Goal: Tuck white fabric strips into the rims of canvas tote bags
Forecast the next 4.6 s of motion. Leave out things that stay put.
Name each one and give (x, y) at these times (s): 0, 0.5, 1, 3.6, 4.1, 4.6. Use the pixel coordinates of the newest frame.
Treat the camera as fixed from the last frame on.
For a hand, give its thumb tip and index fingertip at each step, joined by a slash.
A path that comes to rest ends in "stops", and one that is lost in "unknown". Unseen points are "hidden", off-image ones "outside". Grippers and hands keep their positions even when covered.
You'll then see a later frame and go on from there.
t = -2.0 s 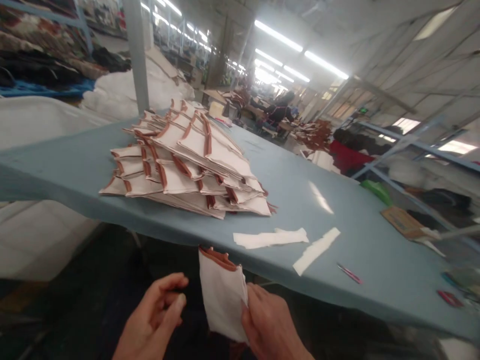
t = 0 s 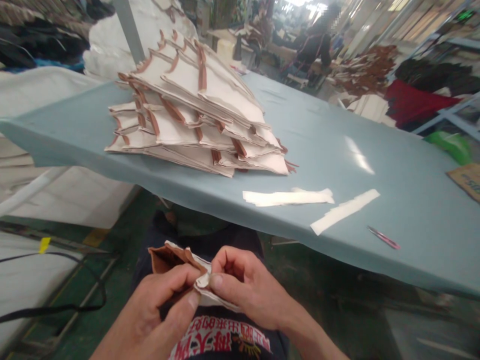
canvas tote bag with brown rim: (192, 272) (197, 259) (200, 262) hidden hidden (212, 269)
left hand: (200, 289)/(203, 304) (218, 274)/(209, 298) (212, 263)/(214, 283) unknown
right hand: (188, 288)/(215, 284) (212, 272)/(221, 278) (215, 262)/(222, 273) (256, 212)/(258, 208) (245, 194)/(246, 196) (255, 193)/(253, 198)

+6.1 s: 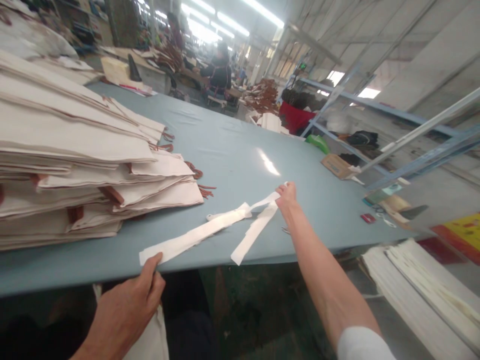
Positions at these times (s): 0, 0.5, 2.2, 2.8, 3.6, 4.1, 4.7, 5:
canvas tote bag with brown rim: (149, 340) (149, 340) outside outside outside outside outside outside
white fabric strip: (230, 210) (214, 202) hidden outside outside outside outside outside
left hand: (152, 275)/(158, 260) (142, 281)/(151, 256) outside outside outside outside outside outside

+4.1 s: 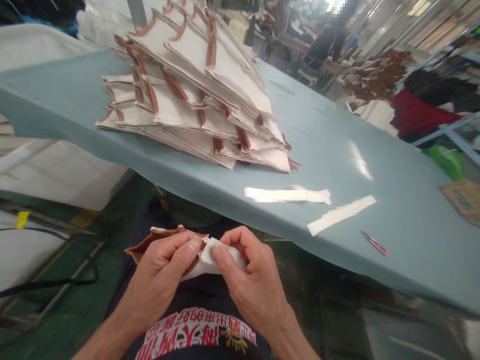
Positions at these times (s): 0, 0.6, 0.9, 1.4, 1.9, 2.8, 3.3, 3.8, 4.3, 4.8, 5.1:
canvas tote bag with brown rim: (191, 260) (199, 257) (198, 258) (196, 262) (186, 256) (180, 273) (187, 268) (186, 266) (178, 271) (176, 252) (176, 252)
white fabric strip: (220, 253) (222, 249) (223, 249) (222, 251) (215, 260) (210, 266) (203, 267) (204, 266) (196, 262) (197, 249) (195, 249)
left hand: (201, 239)/(199, 271) (204, 234)/(193, 267) (203, 234)/(196, 262) (200, 235)/(204, 255) (199, 255)/(205, 266) (190, 257)/(191, 263) (204, 254)/(195, 267) (205, 238)/(193, 249) (200, 240)/(187, 255) (189, 231)/(185, 244) (188, 233)/(184, 244)
right hand: (214, 247)/(219, 258) (214, 241)/(219, 252) (216, 240)/(221, 251) (214, 242)/(220, 252) (205, 253)/(213, 262) (199, 274)/(207, 271) (189, 272)/(197, 274) (217, 253)/(215, 255) (201, 266)/(195, 262) (207, 266)/(212, 257) (214, 259)/(215, 265)

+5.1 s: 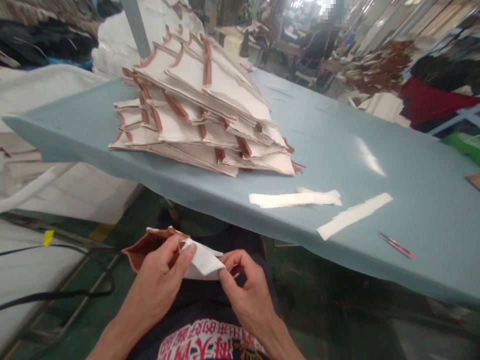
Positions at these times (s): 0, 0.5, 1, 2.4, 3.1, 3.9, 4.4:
canvas tote bag with brown rim: (186, 264) (197, 266) (206, 273) (199, 295) (196, 289) (200, 294) (202, 299)
white fabric strip: (204, 260) (215, 272) (219, 267) (208, 323) (207, 308) (202, 318) (201, 323)
left hand: (196, 245)/(193, 256) (201, 237)/(194, 257) (205, 247)/(199, 265) (200, 265)/(174, 282) (196, 256)/(195, 272) (181, 271)/(202, 273) (194, 263)/(183, 284)
right hand: (223, 270)/(225, 276) (230, 274)/(229, 284) (239, 246)/(228, 242) (180, 297)/(223, 270) (203, 261)/(215, 272) (204, 273)/(210, 274) (214, 275)/(214, 284)

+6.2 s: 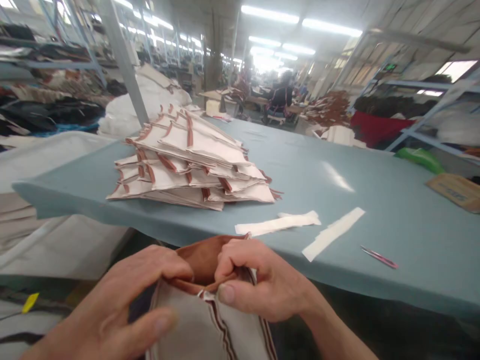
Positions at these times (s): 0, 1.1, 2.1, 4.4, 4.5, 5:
canvas tote bag with brown rim: (210, 310) (208, 317) (198, 334) (197, 297) (200, 293) (215, 280)
right hand: (209, 302)/(229, 303) (210, 283)/(213, 289) (213, 281)/(214, 294) (209, 272)/(206, 278) (212, 279)/(207, 284) (241, 234)/(245, 232)

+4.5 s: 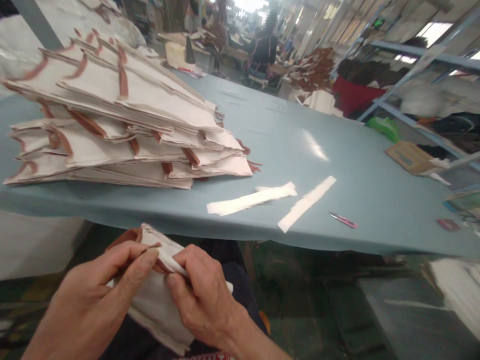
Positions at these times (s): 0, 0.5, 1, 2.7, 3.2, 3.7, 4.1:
canvas tote bag with brown rim: (157, 292) (180, 270) (182, 269) hidden (211, 261) stops
left hand: (155, 256)/(151, 267) (179, 246)/(178, 264) (189, 235)/(189, 249) unknown
right hand: (167, 278)/(164, 283) (213, 215)/(217, 211) (221, 205)/(220, 213) (220, 205)/(224, 205) (230, 209)/(228, 206) (226, 212)/(225, 207) (231, 212)/(227, 213)

